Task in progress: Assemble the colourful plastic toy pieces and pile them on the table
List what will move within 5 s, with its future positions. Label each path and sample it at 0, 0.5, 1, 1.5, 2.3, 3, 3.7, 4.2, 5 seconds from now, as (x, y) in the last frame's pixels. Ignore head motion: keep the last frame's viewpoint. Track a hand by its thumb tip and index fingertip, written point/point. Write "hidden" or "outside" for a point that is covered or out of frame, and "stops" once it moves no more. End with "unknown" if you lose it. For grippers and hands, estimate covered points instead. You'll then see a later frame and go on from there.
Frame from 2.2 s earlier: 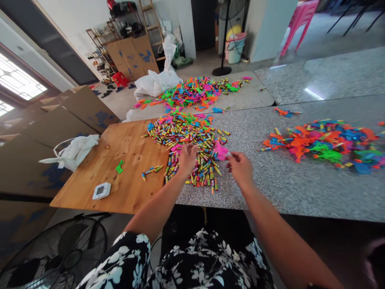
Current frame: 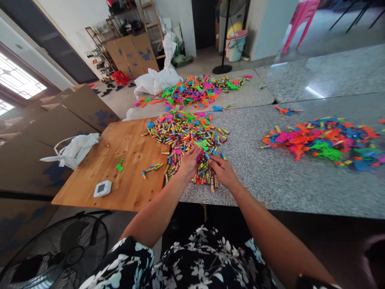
green toy gun: (202, 146) (206, 148) (211, 148) hidden hidden hidden hidden hidden hidden
pink toy gun: (177, 151) (177, 151) (177, 151) (178, 146) (183, 143) (198, 147) (226, 145) hidden hidden
small blue toy tube: hidden hidden hidden hidden (206, 157) (208, 155) (232, 151) hidden hidden
left hand: (203, 147)/(201, 151) (207, 147)/(204, 153) (211, 147)/(208, 153) (184, 147)/(183, 146) (187, 144)/(187, 148) (202, 149)/(204, 151) (210, 153)/(210, 158) (214, 143)/(216, 135) (208, 131)/(208, 129)
right hand: (208, 161)/(204, 162) (211, 161)/(213, 166) (215, 160)/(214, 165) (254, 147)/(248, 148) (206, 160)/(207, 158) (210, 157)/(208, 154) (237, 150)/(236, 149) (222, 140)/(224, 136) (220, 160)/(217, 158)

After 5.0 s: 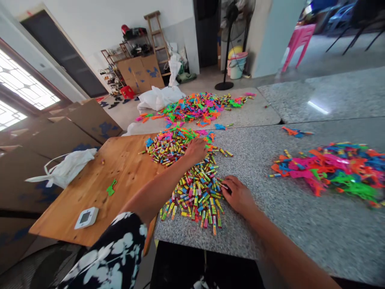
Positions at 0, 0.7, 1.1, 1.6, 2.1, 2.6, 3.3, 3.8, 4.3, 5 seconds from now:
orange toy gun: (203, 141) (204, 157) (210, 181) (212, 190) (255, 177) hidden hidden hidden hidden hidden
small colourful toy tube: (223, 185) (243, 177) (227, 189) (224, 196) (268, 180) hidden hidden hidden hidden hidden
blue and orange toy gun: (220, 127) (220, 127) (220, 127) (220, 127) (220, 127) (220, 127) (232, 151) (234, 183) (234, 186) (233, 180)
left hand: (209, 153)/(209, 150) (212, 162)/(210, 166) (220, 189)/(218, 195) (222, 202)/(218, 204) (219, 169)/(220, 159) (213, 127)/(202, 120) (234, 159)/(233, 147) (226, 187)/(222, 178) (231, 194)/(230, 179) (230, 185)/(231, 181)
right hand: (223, 188)/(219, 184) (240, 176)/(240, 180) (230, 190)/(230, 187) (228, 192)/(230, 193) (271, 176)/(270, 178) (271, 185)/(271, 182) (270, 182)/(266, 180) (244, 184)/(241, 183) (237, 191)/(237, 185) (241, 199)/(242, 201)

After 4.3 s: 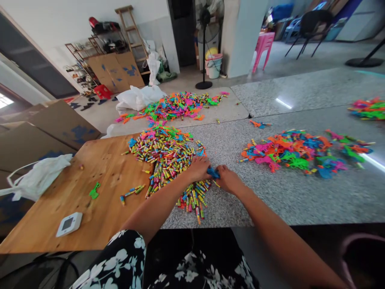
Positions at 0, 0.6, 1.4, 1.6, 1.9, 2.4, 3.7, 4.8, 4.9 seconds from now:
blue and orange toy gun: (213, 173) (211, 167) (201, 169) (202, 169) (205, 171) hidden hidden hidden hidden
small yellow toy tube: hidden (218, 181) (212, 176) (212, 177) (212, 180) hidden hidden hidden hidden
pink toy gun: hidden hidden hidden hidden (198, 164) (201, 164) (209, 172) hidden hidden
left hand: (212, 180)/(211, 168) (210, 173)/(211, 169) (205, 173)/(203, 172) (206, 173)/(203, 172) (210, 174)/(209, 177) (200, 165)/(193, 159) (213, 173)/(207, 175) (210, 171)/(200, 159) (210, 170)/(199, 162)
right hand: (217, 177)/(216, 172) (219, 183)/(221, 184) (213, 178)/(212, 175) (212, 179)/(212, 176) (210, 182)/(210, 180) (217, 171)/(217, 171) (219, 170)/(216, 166) (209, 182)/(209, 181) (208, 183)/(209, 182)

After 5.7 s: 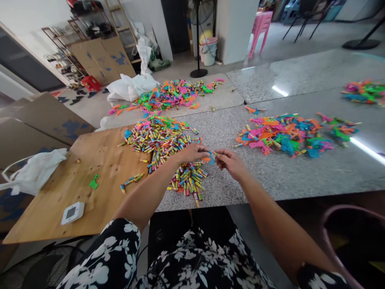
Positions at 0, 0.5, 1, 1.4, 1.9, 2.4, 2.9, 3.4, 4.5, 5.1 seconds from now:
blue and orange toy gun: (208, 159) (210, 162) (210, 163) (210, 169) (213, 167) (221, 149) (220, 156) (223, 164) hidden hidden
small yellow toy tube: (214, 153) (217, 152) (216, 156) (218, 163) (222, 165) (237, 148) (227, 150) (229, 159) hidden hidden
blue and orange toy gun: hidden hidden hidden (196, 144) (196, 144) (196, 144) (196, 144) (196, 144) (199, 148) (192, 136)
small blue toy tube: hidden hidden hidden hidden hidden hidden hidden hidden (200, 153) (216, 153)
left hand: (211, 156)/(210, 156) (212, 159)/(211, 159) (212, 160)/(209, 161) (212, 164)/(211, 165) (219, 165)/(214, 166) (225, 145)/(223, 146) (223, 152)/(221, 154) (222, 157)/(220, 158) (198, 154)/(198, 148) (197, 139)/(194, 139)
right hand: (216, 156)/(214, 155) (219, 151)/(222, 153) (219, 160)/(215, 155) (220, 167)/(215, 162) (224, 169)/(219, 165) (239, 149)/(237, 146) (228, 152)/(226, 150) (230, 159)/(228, 158) (201, 160)/(197, 158) (214, 156)/(216, 158)

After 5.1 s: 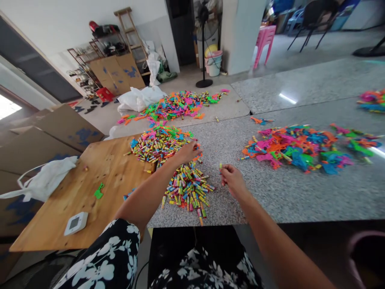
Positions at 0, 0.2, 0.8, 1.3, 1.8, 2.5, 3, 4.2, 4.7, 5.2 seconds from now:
blue and orange toy gun: (197, 148) (199, 158) (205, 164) (206, 166) hidden hidden hidden hidden hidden hidden
blue and orange toy gun: hidden hidden hidden hidden hidden (185, 143) (197, 175) (206, 188) hidden hidden
small yellow toy tube: hidden hidden hidden hidden hidden (204, 177) (209, 167) (213, 180) hidden hidden
bunch of colourful toy guns: hidden hidden hidden hidden hidden hidden hidden hidden (171, 128) (182, 137)
left hand: (201, 151)/(198, 150) (200, 147)/(197, 152) (209, 157)/(202, 157) (209, 159)/(206, 160) (187, 136)/(186, 134) (189, 145)/(185, 140) (198, 175)/(196, 177) (206, 183)/(205, 183) unknown
right hand: (219, 169)/(221, 171) (216, 170)/(220, 168) (215, 166)/(213, 162) (215, 172)/(213, 169) (234, 161)/(232, 159) (205, 180)/(202, 176) (204, 170)/(206, 166) (214, 180)/(212, 176) (236, 162)/(241, 156) (231, 166)/(232, 165)

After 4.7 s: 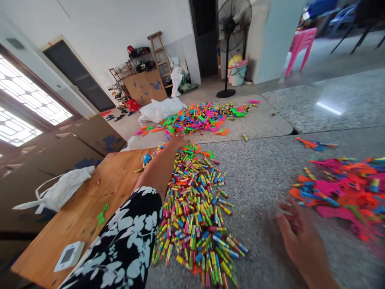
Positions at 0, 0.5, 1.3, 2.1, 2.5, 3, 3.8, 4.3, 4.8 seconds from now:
bunch of colourful toy guns: (188, 148) (200, 163) (243, 217) outside stops
orange toy gun: hidden hidden hidden (219, 202) (209, 216) (218, 224) (229, 240) hidden hidden
small colourful toy tube: hidden hidden hidden (231, 221) (237, 223) (239, 243) (248, 252) hidden hidden
right hand: (281, 212)/(287, 199) (272, 215)/(271, 210) (257, 222)/(253, 221) (236, 236)/(229, 227) (233, 234)/(232, 227) (240, 253)/(233, 238) (249, 256)/(245, 250) (282, 233)/(276, 227) (249, 253)/(249, 254)

